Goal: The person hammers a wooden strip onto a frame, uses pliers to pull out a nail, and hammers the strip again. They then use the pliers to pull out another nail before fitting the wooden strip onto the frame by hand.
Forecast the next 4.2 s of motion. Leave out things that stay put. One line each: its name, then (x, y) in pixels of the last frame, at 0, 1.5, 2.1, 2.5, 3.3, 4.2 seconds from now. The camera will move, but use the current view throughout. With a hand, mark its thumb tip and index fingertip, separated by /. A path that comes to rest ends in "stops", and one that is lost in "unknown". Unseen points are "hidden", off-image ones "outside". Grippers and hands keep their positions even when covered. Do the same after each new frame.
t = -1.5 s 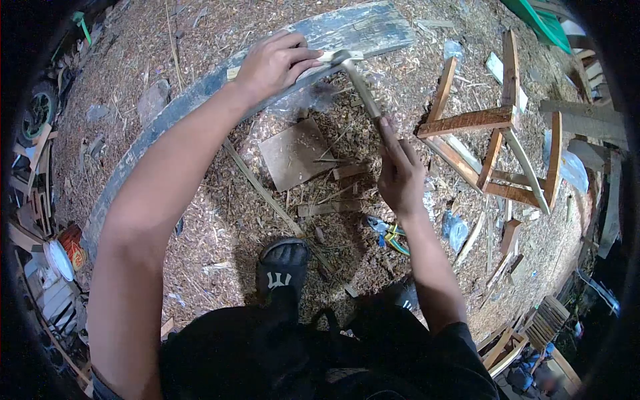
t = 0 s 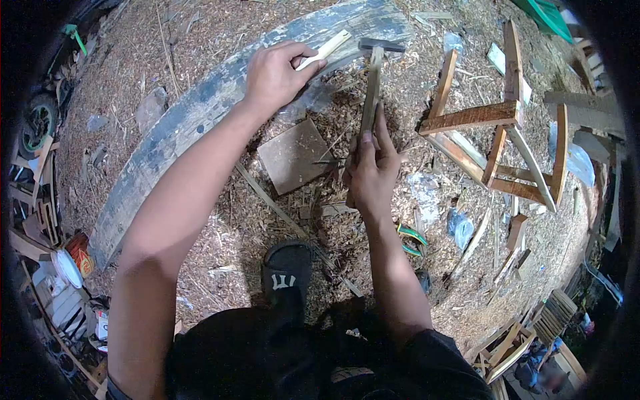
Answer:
hammer with wooden handle: (372, 95) (387, 93) (384, 90) (385, 79) (404, 93) (393, 100)
pale wooden strip: (308, 60) (274, 62) (274, 63) (274, 63) (292, 60) (293, 60)
left hand: (322, 64)/(313, 54) (280, 64)/(292, 53) (287, 68)/(291, 57) (287, 67)/(293, 57) (307, 66)/(321, 53) (309, 64)/(321, 52)
right hand: (364, 132)/(378, 106) (400, 150)/(400, 114) (416, 133)/(400, 100) (414, 126)/(401, 91) (417, 137)/(418, 108) (401, 150)/(403, 119)

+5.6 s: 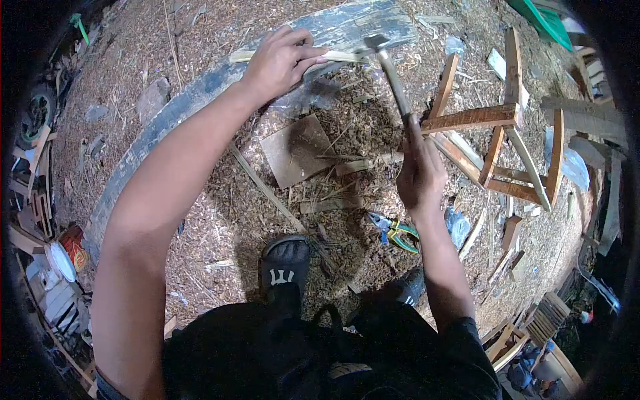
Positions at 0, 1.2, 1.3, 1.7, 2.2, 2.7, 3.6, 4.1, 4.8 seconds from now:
hammer with wooden handle: (397, 88) (415, 85) (397, 92) (409, 80) (412, 64) (408, 76) (426, 72) (417, 71) (425, 74)
right hand: (408, 146)/(409, 117) (417, 139)/(421, 110) (411, 141)/(410, 112) (433, 122)/(426, 95) (439, 108)/(428, 80) (434, 112)/(424, 84) (436, 123)/(435, 99) (434, 121)/(429, 94) (435, 122)/(434, 97)

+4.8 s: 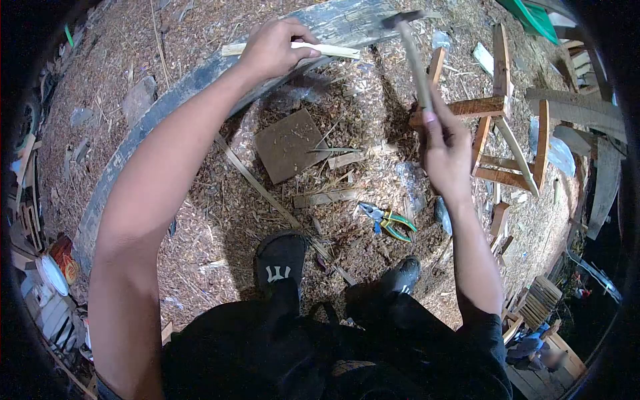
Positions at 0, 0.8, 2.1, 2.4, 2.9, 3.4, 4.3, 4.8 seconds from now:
hammer with wooden handle: (417, 68) (385, 95) (376, 88) (376, 103) (383, 99) (395, 97) (372, 99) (377, 92)
right hand: (428, 114)/(425, 90) (392, 141)/(395, 115) (403, 140)/(392, 106) (413, 143)/(399, 118) (415, 143)/(404, 120) (388, 146)/(396, 121) (379, 147)/(387, 121) (394, 141)/(388, 113)

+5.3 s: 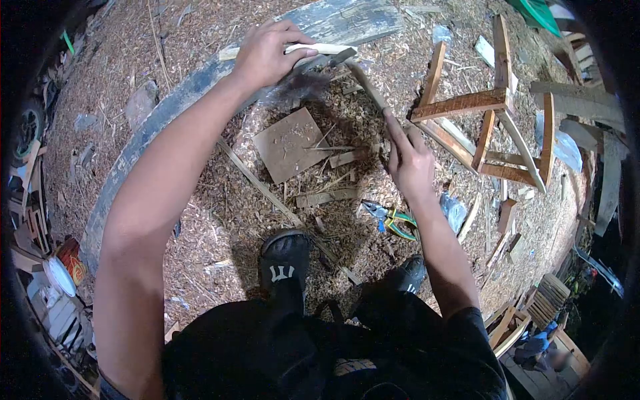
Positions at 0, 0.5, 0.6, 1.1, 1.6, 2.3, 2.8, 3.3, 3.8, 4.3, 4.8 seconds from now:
hammer with wooden handle: (375, 95) (371, 94) (381, 94) (406, 129) (424, 105) stops
pale wooden strip: (289, 49) (288, 49) (289, 47) (290, 44) (287, 54) (296, 63) (343, 87) (359, 101) (357, 101) (356, 114) (361, 107)
green and yellow pliers: (391, 218) (391, 218) (391, 218) (391, 218) (394, 224) (395, 244) (517, 285) (546, 347) (511, 248) (476, 202) (534, 253)
left hand: (311, 53)/(309, 41) (310, 51)/(310, 40) (309, 50)/(309, 41) (312, 44)/(308, 41) (303, 49)/(295, 46) (305, 58)/(292, 58) (343, 83)/(337, 84) (361, 93)/(350, 96) (360, 97)/(348, 96) (368, 109)/(351, 108) (369, 101)/(354, 99)
right hand: (394, 141)/(383, 114) (386, 137)/(388, 111) (381, 140)/(386, 114) (408, 162)/(413, 143) (393, 218)/(389, 208) (404, 253)/(398, 236) (426, 210)/(414, 145) (441, 208)/(438, 147) (428, 192)/(437, 153) (416, 183)/(426, 160) (467, 196)/(443, 130)

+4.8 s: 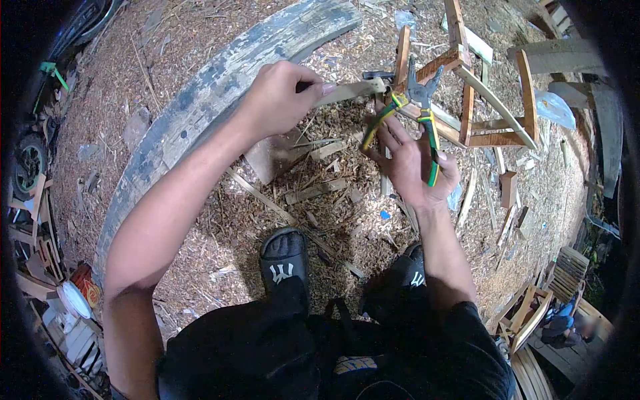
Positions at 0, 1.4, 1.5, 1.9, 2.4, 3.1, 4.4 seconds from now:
pale wooden strip: (322, 96) (326, 99) (325, 100) (328, 99) (324, 100) (311, 90) (229, 76)
green and yellow pliers: (413, 110) (383, 123) (383, 123) (385, 129) (382, 123) (368, 109) (311, 50)
left hand: (327, 88)/(316, 91) (331, 94)/(323, 94) (331, 94)/(323, 94) (336, 100)/(320, 99) (336, 102)/(306, 109) (327, 85)/(311, 98) (228, 68)/(219, 86)
right hand: (440, 157)/(406, 101) (392, 141)/(370, 109) (392, 144)/(370, 115) (396, 144)/(362, 119) (394, 124)/(361, 130) (359, 114)/(355, 131) (314, 54)/(324, 54)

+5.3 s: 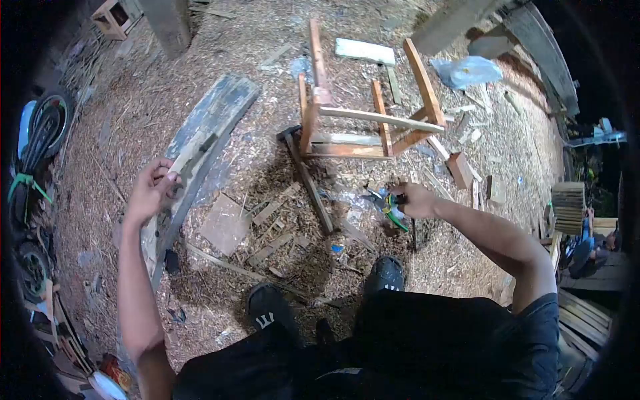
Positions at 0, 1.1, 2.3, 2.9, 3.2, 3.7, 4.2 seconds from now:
pale wooden strip: (177, 168) (410, 75) (385, 84) (384, 88) (384, 89) (385, 102) (390, 113)
left hand: (173, 177)/(175, 165) (375, 72)/(361, 71) (326, 70)/(321, 72) (321, 74)/(322, 76) (323, 76)/(318, 82) (326, 83)/(323, 99) (332, 94)/(329, 91)
right hand: (404, 206)/(393, 201) (451, 85)/(441, 81) (436, 95)/(435, 95) (436, 97)/(434, 99) (435, 99)/(429, 97) (439, 118)/(427, 116) (448, 126)/(440, 115)

